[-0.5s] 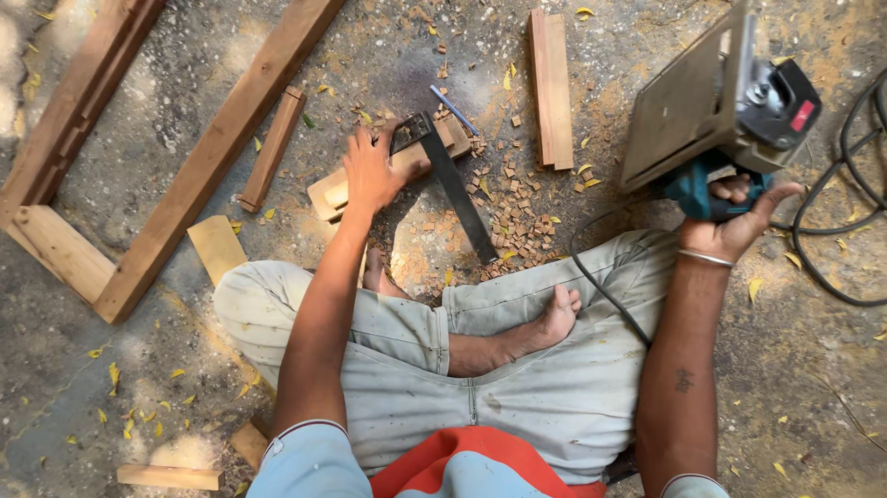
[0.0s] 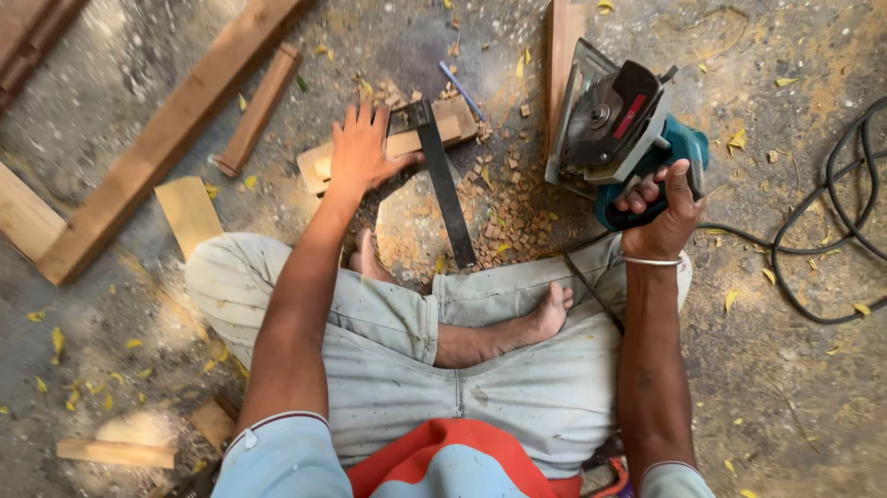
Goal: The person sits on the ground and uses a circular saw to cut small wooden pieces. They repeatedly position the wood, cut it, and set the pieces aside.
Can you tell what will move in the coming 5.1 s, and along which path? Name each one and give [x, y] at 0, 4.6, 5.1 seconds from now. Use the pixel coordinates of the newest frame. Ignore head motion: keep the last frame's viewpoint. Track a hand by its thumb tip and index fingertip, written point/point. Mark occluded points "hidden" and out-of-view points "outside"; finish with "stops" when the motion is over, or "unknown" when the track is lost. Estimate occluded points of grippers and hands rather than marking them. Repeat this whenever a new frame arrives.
teal circular saw: [624, 131] [494, 128] [493, 123]
metal try square: [439, 169] [503, 175] [502, 171]
short pale wooden strip: [405, 142] [434, 139] [435, 137]
left hand: [424, 160]/[384, 105] [448, 153]/[407, 139] [449, 152]/[407, 136]
right hand: [690, 165]/[667, 181] [519, 161]/[528, 179] [516, 154]/[526, 176]

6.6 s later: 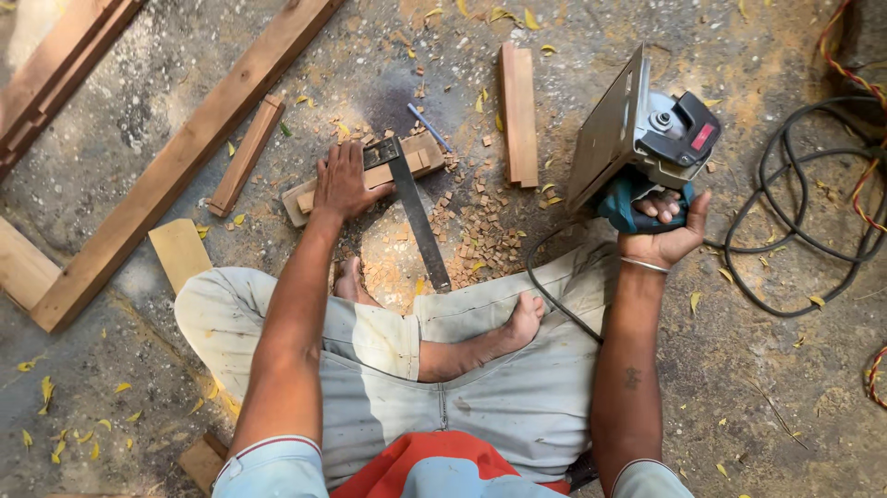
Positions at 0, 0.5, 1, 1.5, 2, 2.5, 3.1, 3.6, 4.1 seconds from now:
metal try square: [412, 201] [309, 214] [344, 269] [378, 324] [378, 324] [378, 324] [378, 324] [372, 305] [409, 187]
short pale wooden strip: [377, 176] [365, 175] [365, 175] [387, 170] [359, 153] [371, 174] [363, 186] stops
left hand: [402, 187]/[362, 138] [269, 238]/[233, 236] unknown

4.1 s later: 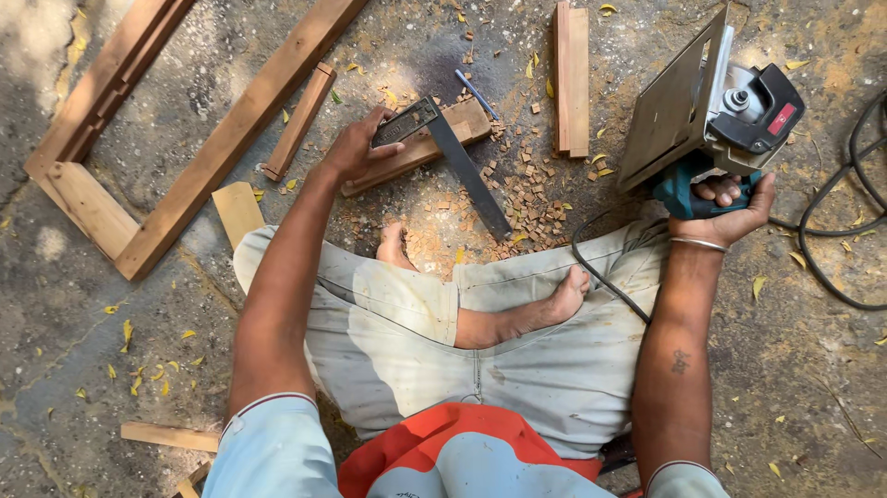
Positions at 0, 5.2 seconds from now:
teal circular saw: [710, 122] [502, 132]
right hand: [796, 157]/[759, 168] [524, 167]/[532, 173]

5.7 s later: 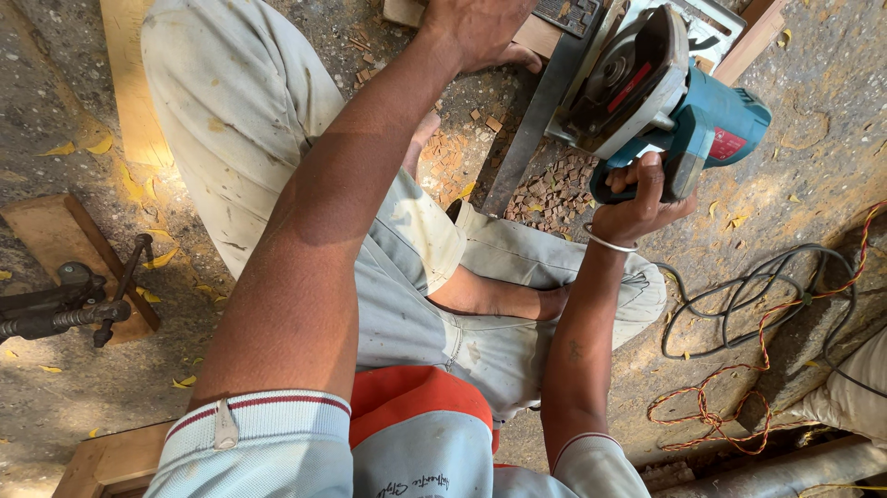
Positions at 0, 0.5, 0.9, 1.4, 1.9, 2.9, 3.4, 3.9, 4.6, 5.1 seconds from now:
teal circular saw: [660, 91] [721, 94] [749, 215] [742, 230] [723, 215] [753, 235] [729, 222] [704, 210] [718, 237] [745, 261]
metal try square: hidden [528, 90] [512, 80] [501, 70] [309, 263] [339, 301] stops
short pale wooden strip: hidden [516, 29] [497, 16] [479, 0] [479, 0] outside outside stops
right hand: [654, 157]/[644, 169] [724, 152]/[706, 164] [752, 292]/[736, 281] [737, 300]/[716, 296] [719, 288]/[695, 287] [754, 299]/[732, 298] [730, 289]/[714, 287] [713, 265]/[708, 270] [718, 291]/[703, 289] [759, 311]/[735, 311]

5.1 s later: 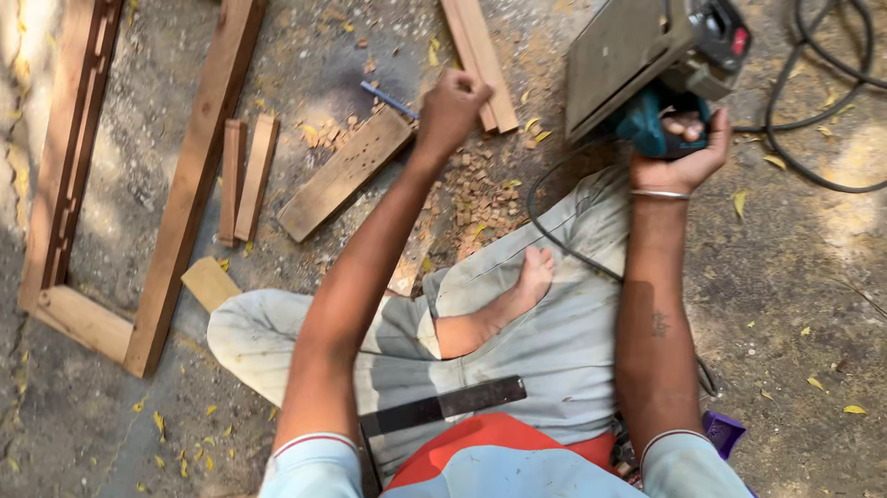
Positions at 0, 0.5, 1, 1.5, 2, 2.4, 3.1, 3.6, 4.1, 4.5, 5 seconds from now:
teal circular saw: [657, 72] [669, 62] [659, 57] [652, 55] [651, 49] [653, 52] [653, 50] [644, 51] [640, 46] [606, 48] [456, 140]
metal try square: [427, 409] [427, 409] [427, 409] [427, 409] [427, 409] [427, 409] [425, 395] [366, 191] [366, 192] [381, 186] [393, 186]
short reddish wooden strip: [467, 55] [452, 63] [367, 125] [338, 163] [338, 175] [324, 183] [316, 187] [316, 188] [327, 182] [335, 179] [335, 187]
left hand: [513, 73]/[488, 74] [474, 68]/[462, 96] [352, 142]/[345, 155] [359, 178]/[323, 144] [361, 201]/[331, 141] [355, 203]/[322, 144] [368, 440]/[330, 433] [334, 192]/[304, 158] [332, 158]/[298, 117] [362, 179]/[299, 142] [369, 184]/[304, 145]
right hand: [757, 74]/[720, 108] [774, 61]/[737, 96] [759, 70]/[722, 99] [746, 75]/[713, 87] [748, 74]/[717, 83] [745, 81]/[716, 96] [742, 87]/[714, 111] [769, 71]/[708, 97] [767, 68]/[710, 97] [710, 49]/[669, 90] [484, 174]/[498, 178]

